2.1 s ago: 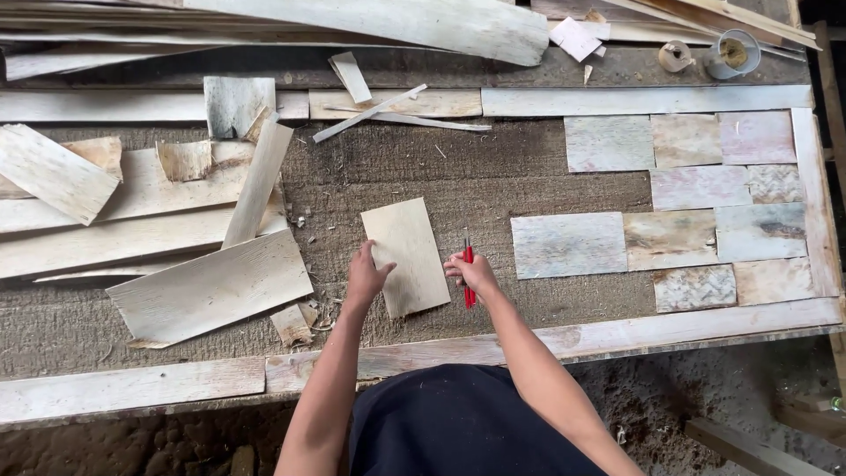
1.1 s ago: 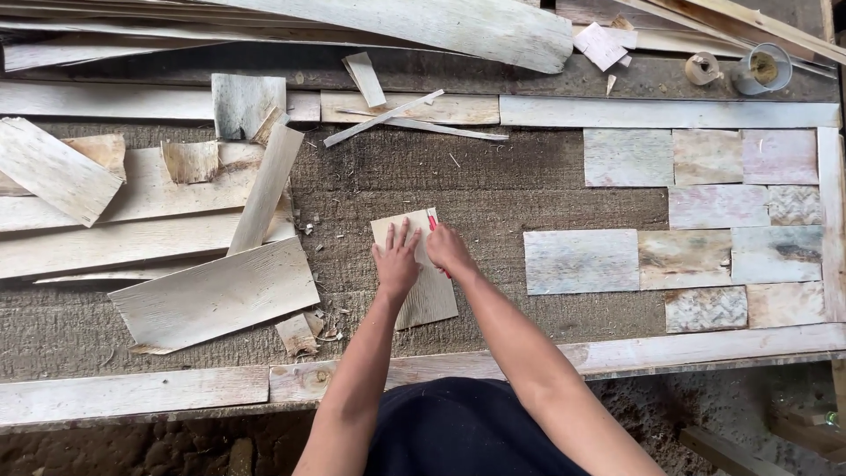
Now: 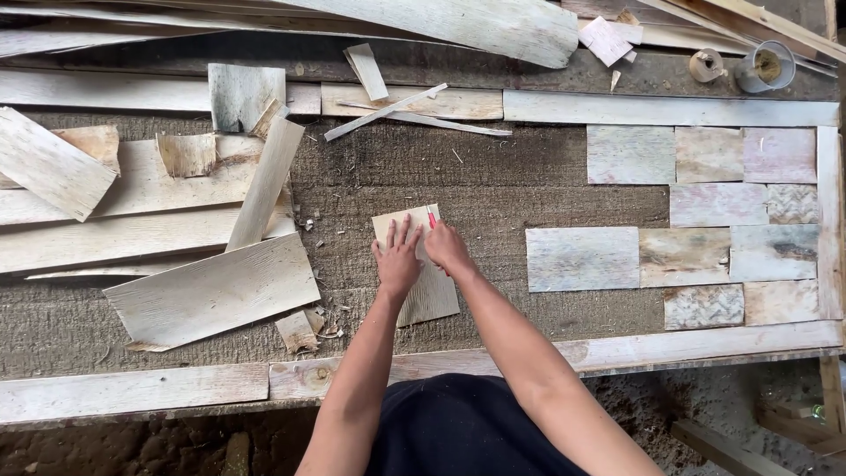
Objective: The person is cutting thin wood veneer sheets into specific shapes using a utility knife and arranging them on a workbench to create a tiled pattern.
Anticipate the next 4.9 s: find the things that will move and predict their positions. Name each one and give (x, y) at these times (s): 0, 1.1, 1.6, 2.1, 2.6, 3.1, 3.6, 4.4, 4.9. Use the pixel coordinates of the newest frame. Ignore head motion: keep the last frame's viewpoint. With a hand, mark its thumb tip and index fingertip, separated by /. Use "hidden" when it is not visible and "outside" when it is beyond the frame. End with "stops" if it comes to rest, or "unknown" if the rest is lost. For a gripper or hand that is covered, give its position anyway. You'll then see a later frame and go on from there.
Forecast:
right hand: (430, 237)/(432, 241) (430, 238)/(431, 240) (417, 233)/(433, 224) (414, 233)/(430, 236) (426, 243)/(431, 237) (428, 241)/(431, 234) (415, 231)/(426, 238) (414, 228)/(429, 236) (418, 243)/(429, 241)

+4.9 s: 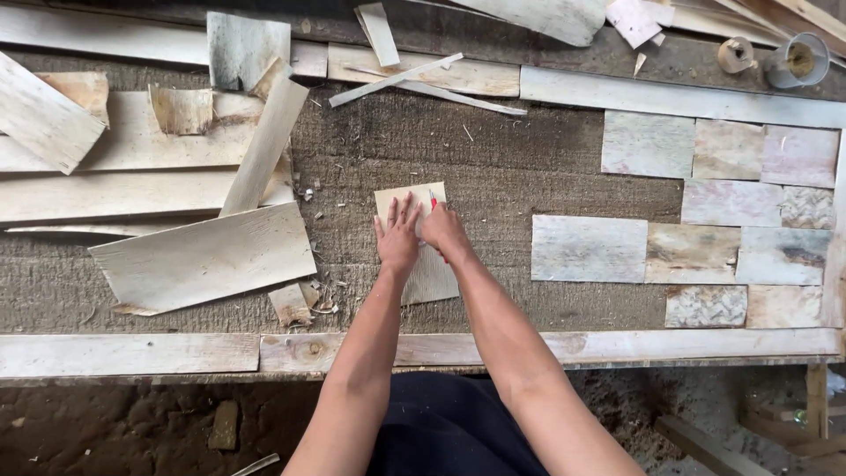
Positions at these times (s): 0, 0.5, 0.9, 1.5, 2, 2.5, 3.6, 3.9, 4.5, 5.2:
red utility knife: (434, 204) (436, 211) (436, 220) (438, 233) (439, 244) (442, 257) (444, 269) (444, 274) (446, 289) (450, 308)
left hand: (419, 241)/(420, 204) (417, 239)/(421, 201) (420, 240)/(419, 201) (422, 236)/(419, 200) (422, 236)/(420, 198) (423, 234)/(420, 197) (428, 262)/(430, 234) stops
right hand: (422, 221)/(433, 220) (429, 231)/(435, 227) (426, 236)/(442, 232) (438, 249)/(442, 246) (440, 260)/(443, 254) (443, 279)/(444, 272) (441, 292)/(448, 281) (445, 293)/(451, 283) (448, 305)/(450, 299) (448, 330)/(450, 321)

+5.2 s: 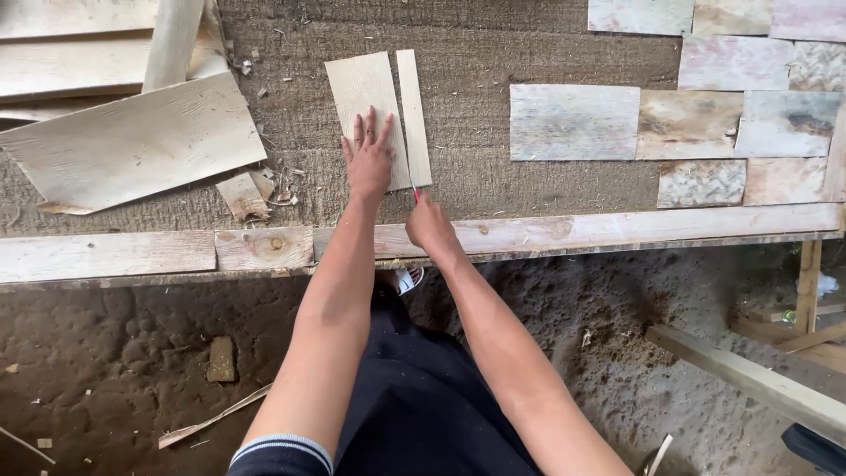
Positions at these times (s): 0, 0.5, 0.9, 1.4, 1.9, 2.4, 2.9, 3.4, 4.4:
red utility knife: (416, 196) (447, 178) (444, 152) (345, 120) (422, 154) (509, 167) (621, 193) (671, 189) (687, 190)
small rectangular veneer piece: (373, 122) (368, 120) (368, 114) (368, 114) (366, 131) (417, 133) (553, 191) (600, 196) (612, 192)
narrow veneer strip: (414, 118) (420, 118) (419, 120) (234, 74) (200, 116) stops
left hand: (394, 150)/(391, 114) (353, 157)/(353, 142) (342, 185)/(345, 181) (335, 182)/(341, 177) (361, 178)/(345, 164) (444, 183)/(436, 175) (502, 196)/(491, 176) (550, 205)/(543, 185) (551, 203)/(548, 186)
right hand: (415, 218)/(418, 212) (430, 191)/(440, 197) (420, 177)/(443, 166) (321, 140)/(327, 137) (405, 166)/(407, 158) (481, 162)/(485, 161) (601, 196)/(603, 187) (648, 198)/(650, 191) (671, 198)/(670, 194)

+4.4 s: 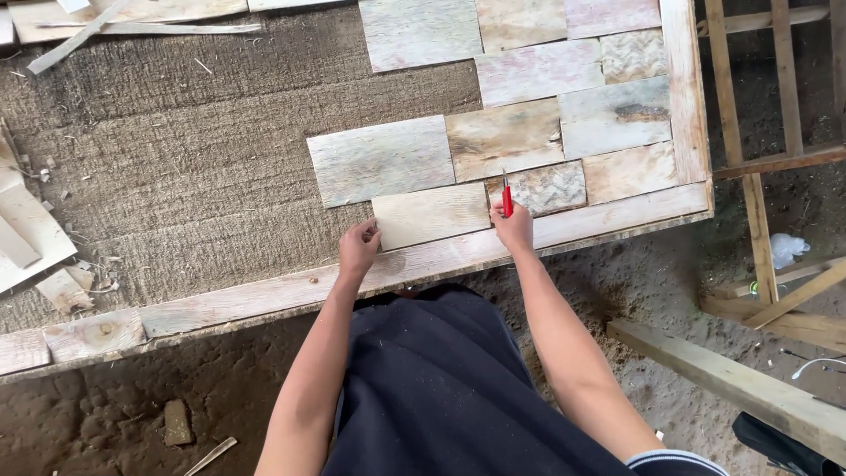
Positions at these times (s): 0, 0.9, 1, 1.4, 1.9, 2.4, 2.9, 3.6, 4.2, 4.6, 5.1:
red utility knife: (508, 201) (509, 201) (511, 201) (510, 204) (491, 176) (473, 215) (493, 200) (510, 196) stops
small rectangular veneer piece: (432, 216) (433, 216) (434, 216) (432, 215) (416, 219) (388, 183) (414, 218) (434, 212) stops
left hand: (380, 236)/(376, 219) (379, 235)/(378, 219) (378, 235)/(377, 218) (380, 234)/(376, 219) (411, 200)/(411, 186) (358, 186)/(337, 170) (371, 236)/(357, 223) (382, 233)/(376, 219) stops
right hand: (493, 212)/(495, 207) (492, 216)/(493, 209) (492, 215)/(493, 209) (488, 215)/(492, 207) (460, 187)/(466, 182) (460, 204)/(454, 211) (471, 218)/(476, 209) (490, 211)/(492, 203) stops

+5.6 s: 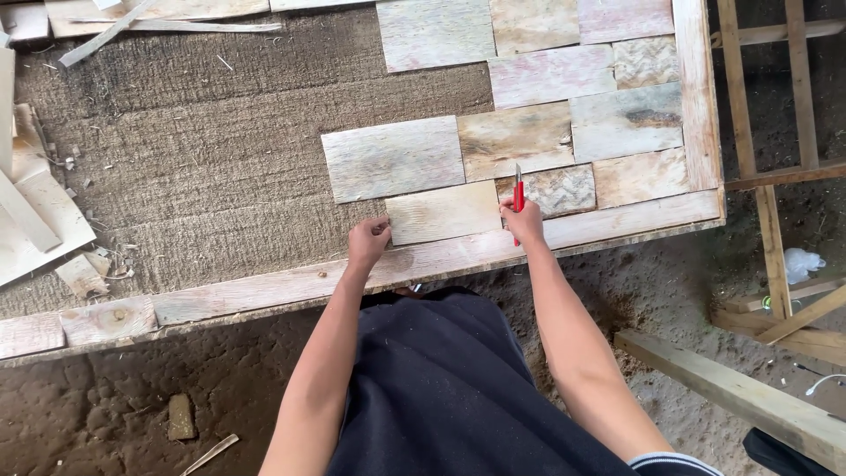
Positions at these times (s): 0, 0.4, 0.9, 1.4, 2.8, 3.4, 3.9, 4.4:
red utility knife: (518, 197) (519, 196) (519, 195) (512, 201) (303, 211) (291, 202) (281, 206) (256, 208)
narrow veneer strip: (24, 212) (24, 212) (24, 212) (24, 212) (24, 212) (24, 212) outside outside
left hand: (389, 232)/(386, 217) (389, 232)/(387, 218) (389, 232)/(387, 218) (369, 233)/(370, 225) (173, 324)/(180, 317) (57, 259)/(44, 257) (82, 219)/(69, 218) (9, 217)/outside
right hand: (502, 210)/(501, 204) (501, 209)/(501, 203) (501, 210)/(501, 203) (494, 210)/(492, 208) (293, 236)/(306, 217) (281, 222)/(311, 214) (273, 230)/(296, 229) (249, 227)/(262, 233)

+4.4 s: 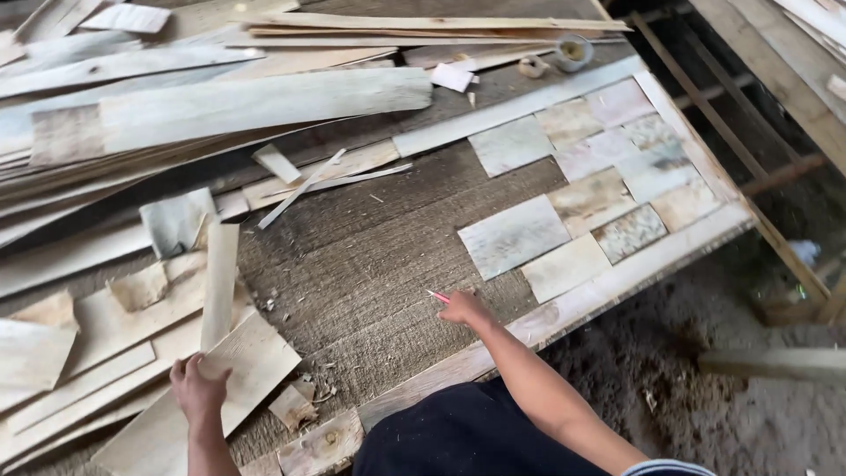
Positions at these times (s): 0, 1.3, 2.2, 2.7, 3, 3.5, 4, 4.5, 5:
red utility knife: (442, 299) (415, 304) (437, 281) (429, 269) (424, 270) (413, 291) (410, 276) (406, 276) (424, 299)
large veneer sheet with brown corner: (205, 397) (311, 281) (314, 301) (336, 312) (340, 322) (331, 325) (336, 328) (335, 343) (320, 313)
left hand: (230, 368)/(200, 355) (266, 288)/(266, 298) (288, 323)/(273, 327) (393, 387)/(367, 324) (358, 335)/(378, 296) (359, 333)/(371, 289) (365, 332)/(376, 290) (367, 331)/(378, 295) (350, 286)/(348, 262)
right hand: (438, 317)/(452, 318) (400, 334)/(398, 323) (413, 296)/(417, 285) (405, 286)/(408, 276) (423, 253)/(411, 284) (399, 293)/(423, 310) (392, 274)/(417, 294) (391, 278)/(414, 295) (419, 278)/(413, 302)

